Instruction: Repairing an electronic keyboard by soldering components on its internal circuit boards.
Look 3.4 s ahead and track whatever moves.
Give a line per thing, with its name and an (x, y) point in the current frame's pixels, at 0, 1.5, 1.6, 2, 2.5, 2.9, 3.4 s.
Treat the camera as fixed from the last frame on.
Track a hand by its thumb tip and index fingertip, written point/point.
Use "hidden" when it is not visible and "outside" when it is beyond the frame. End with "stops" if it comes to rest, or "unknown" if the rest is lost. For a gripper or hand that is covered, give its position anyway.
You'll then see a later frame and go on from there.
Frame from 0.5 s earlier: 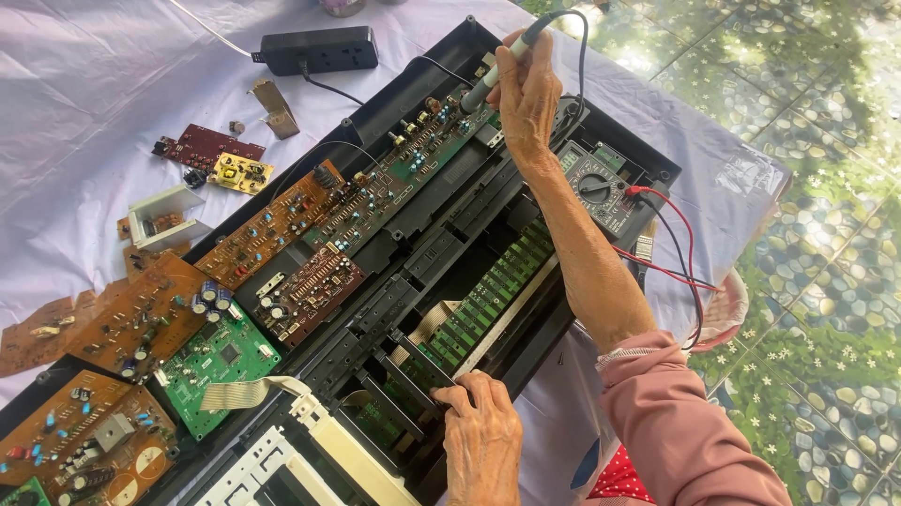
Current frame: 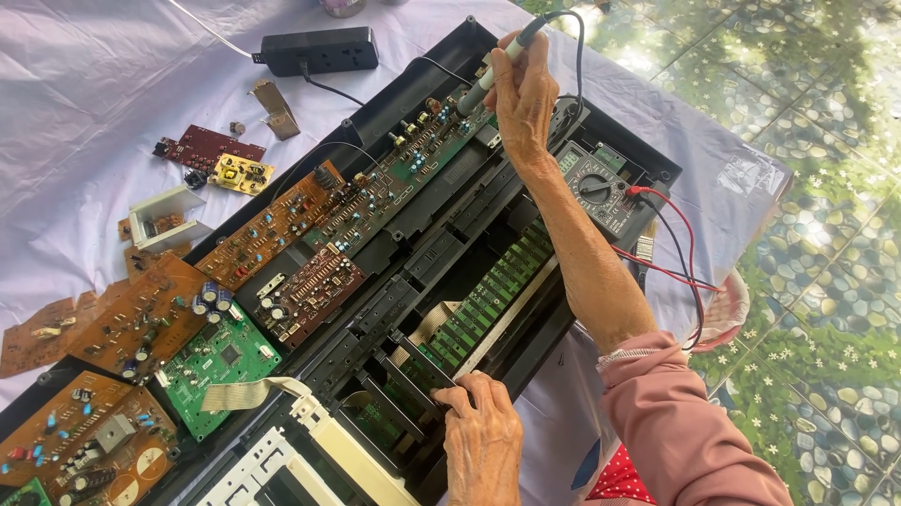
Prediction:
grey and white soldering iron: (491, 74) outside (558, 2) (617, 110) (600, 141) stops
right hand: (496, 53)/(502, 48) outside unknown

